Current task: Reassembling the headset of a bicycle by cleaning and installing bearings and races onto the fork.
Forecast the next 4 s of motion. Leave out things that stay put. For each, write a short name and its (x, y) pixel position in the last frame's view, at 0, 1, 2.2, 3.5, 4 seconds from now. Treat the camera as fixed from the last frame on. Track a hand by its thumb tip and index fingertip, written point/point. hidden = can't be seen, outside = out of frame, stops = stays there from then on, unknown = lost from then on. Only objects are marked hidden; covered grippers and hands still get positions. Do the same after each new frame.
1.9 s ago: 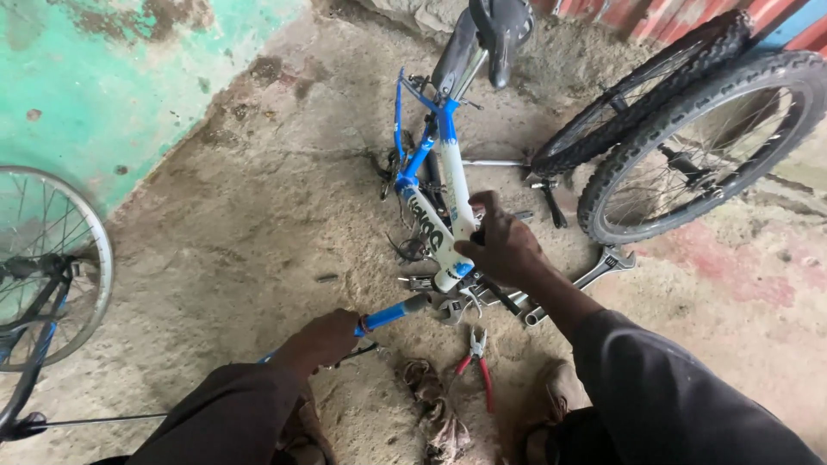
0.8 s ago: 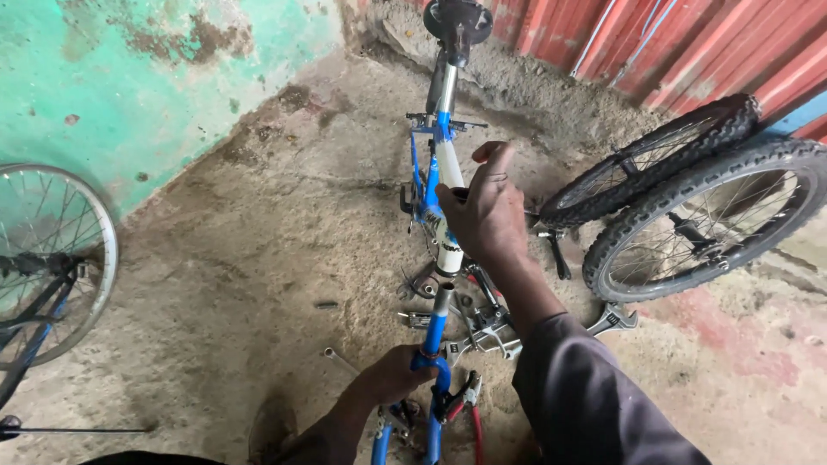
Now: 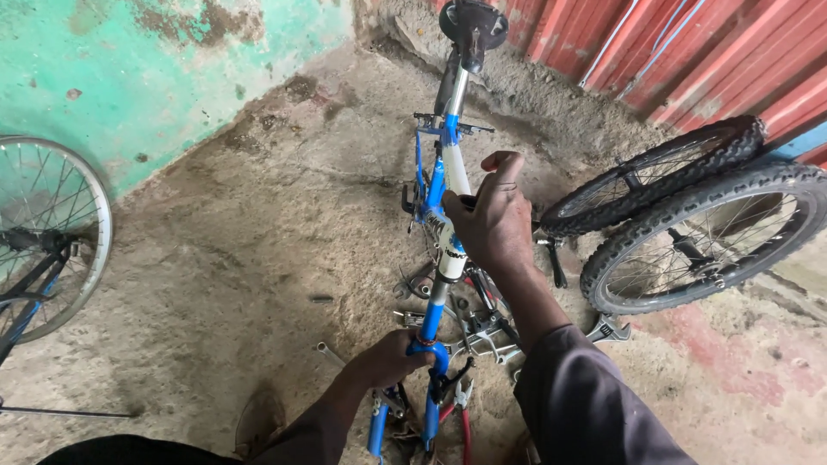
blue and white bicycle frame: (452, 164) (451, 169) (442, 177) (439, 180) (432, 181)
blue bicycle fork: (425, 350) (430, 333) stops
left hand: (434, 356)/(436, 350) (440, 336)/(438, 333) (435, 336)/(427, 335) (437, 329)/(430, 328) (433, 335)/(434, 326)
right hand: (451, 197)/(487, 170) (447, 206)/(480, 176) (436, 228)/(469, 194) (432, 240)/(473, 199) (430, 250)/(460, 230)

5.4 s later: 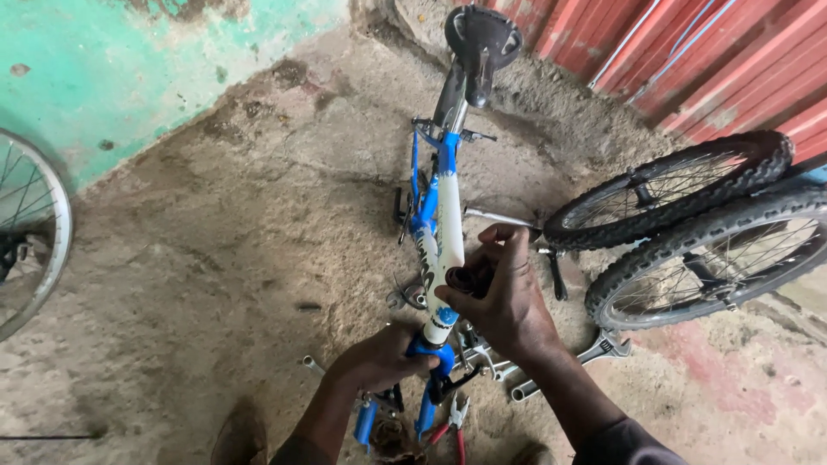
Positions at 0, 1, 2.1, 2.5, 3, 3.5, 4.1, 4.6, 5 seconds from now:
blue and white bicycle frame: (448, 200) (452, 199) (466, 212) (478, 220) (480, 223) stops
blue bicycle fork: (430, 354) (436, 353) (449, 366) (468, 373) (472, 373) (469, 373) (457, 369) stops
left hand: (438, 360)/(435, 355) (449, 357)/(445, 350) (463, 380)/(460, 366) (492, 390)/(475, 375) (492, 386)/(480, 374) (493, 398)/(474, 375) (349, 412)/(349, 417) outside/(413, 462) outside
right hand: (438, 294)/(484, 245) (445, 293)/(492, 239) (471, 329)/(536, 238) (507, 341)/(530, 276) (515, 350)/(534, 276) (527, 368)/(536, 281) (561, 376)/(584, 288) (592, 361)/(604, 304) (652, 334)/(622, 318)

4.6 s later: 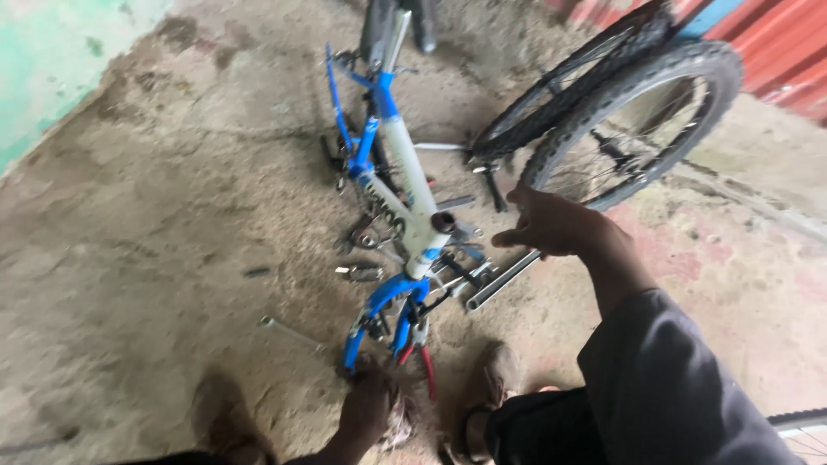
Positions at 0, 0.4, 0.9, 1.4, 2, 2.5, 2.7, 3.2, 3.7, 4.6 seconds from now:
left hand: (390, 393)/(386, 384) (496, 404)/(464, 391) (399, 307)/(388, 271) (370, 293)/(369, 253) (374, 299)/(370, 276) (368, 291)/(370, 267) (375, 297)/(373, 273) (368, 305)/(366, 275) (367, 305)/(367, 271) (362, 308)/(355, 278)
right hand: (495, 243)/(506, 192) (541, 205)/(520, 200) (571, 164)/(509, 211) (487, 228)/(480, 192) (439, 246)/(432, 206) (446, 264)/(445, 211) (436, 240)/(446, 191) (510, 226)/(466, 212) (501, 231)/(452, 213) (420, 238)/(454, 198)

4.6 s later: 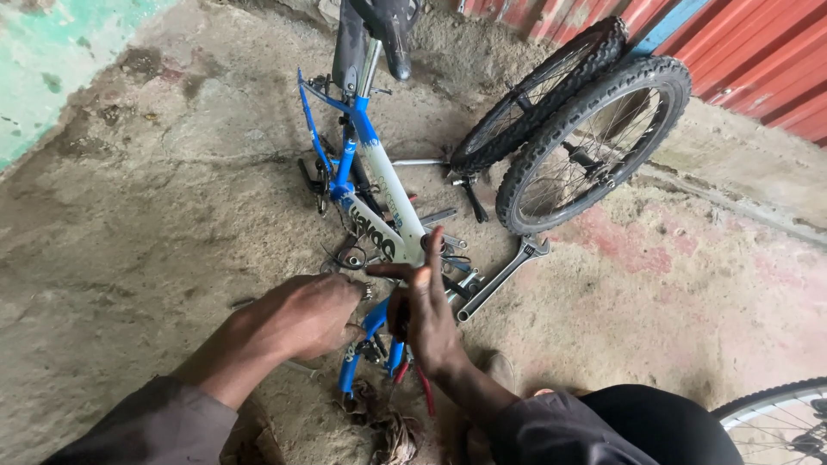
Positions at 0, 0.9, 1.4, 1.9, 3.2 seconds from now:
left hand: (364, 338)/(354, 308) (362, 338)/(352, 291) (353, 332)/(349, 301) (354, 326)/(357, 296) (352, 324)/(342, 304)
right hand: (423, 271)/(448, 224) (417, 273)/(460, 240) (395, 296)/(436, 252) (413, 291)/(418, 236) (417, 275)/(422, 226)

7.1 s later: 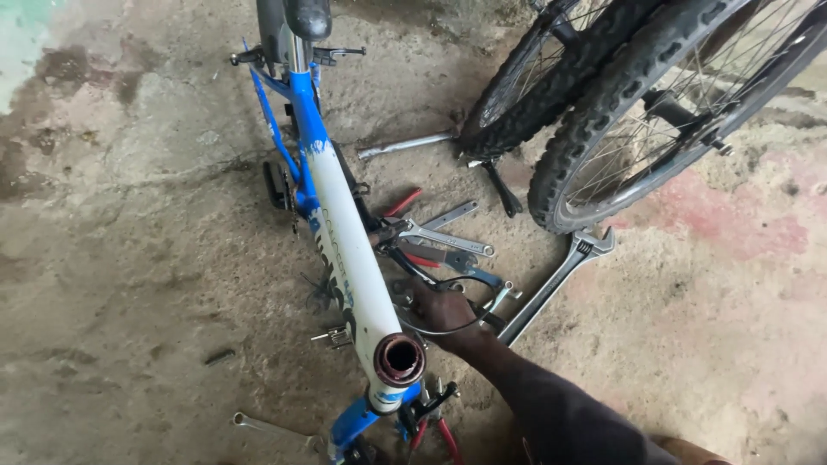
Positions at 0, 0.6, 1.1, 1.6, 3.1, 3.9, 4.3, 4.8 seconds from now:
metal threaded headset race: hidden hidden (524, 380) hidden outside hidden hidden hidden
right hand: (407, 313)/(408, 295) (408, 322)/(403, 326) (516, 376)/(534, 343) unknown

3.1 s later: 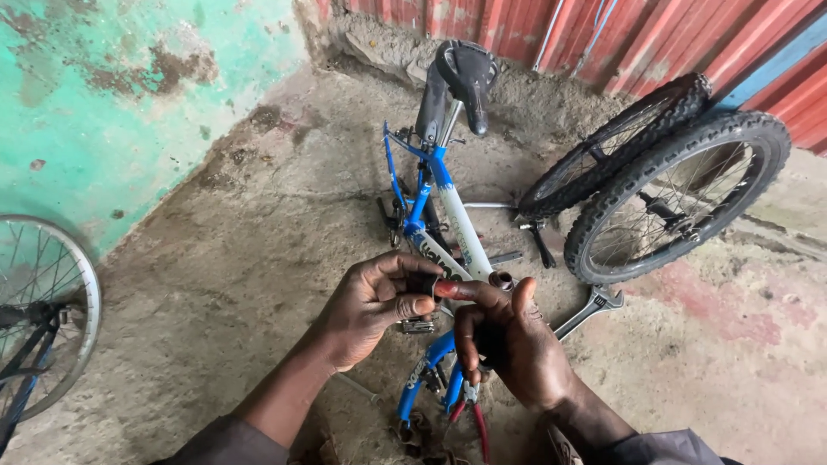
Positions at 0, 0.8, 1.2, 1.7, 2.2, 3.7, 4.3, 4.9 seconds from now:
metal threaded headset race: (425, 285) (446, 287) (438, 281) (432, 280) (430, 276) (428, 279) (439, 272) (447, 290)
left hand: (433, 304)/(438, 273) (435, 290)/(441, 278) (433, 279)/(437, 274) (429, 280)/(427, 270) (426, 285)/(421, 269) (421, 274)/(419, 262) (428, 279)/(436, 261) (435, 286)/(444, 277)
right hand: (531, 283)/(432, 290) (518, 347)/(455, 255) (484, 358)/(447, 265) (471, 353)/(436, 279) (477, 355)/(433, 283) (451, 342)/(437, 291) (454, 337)/(447, 276) (472, 306)/(441, 292)

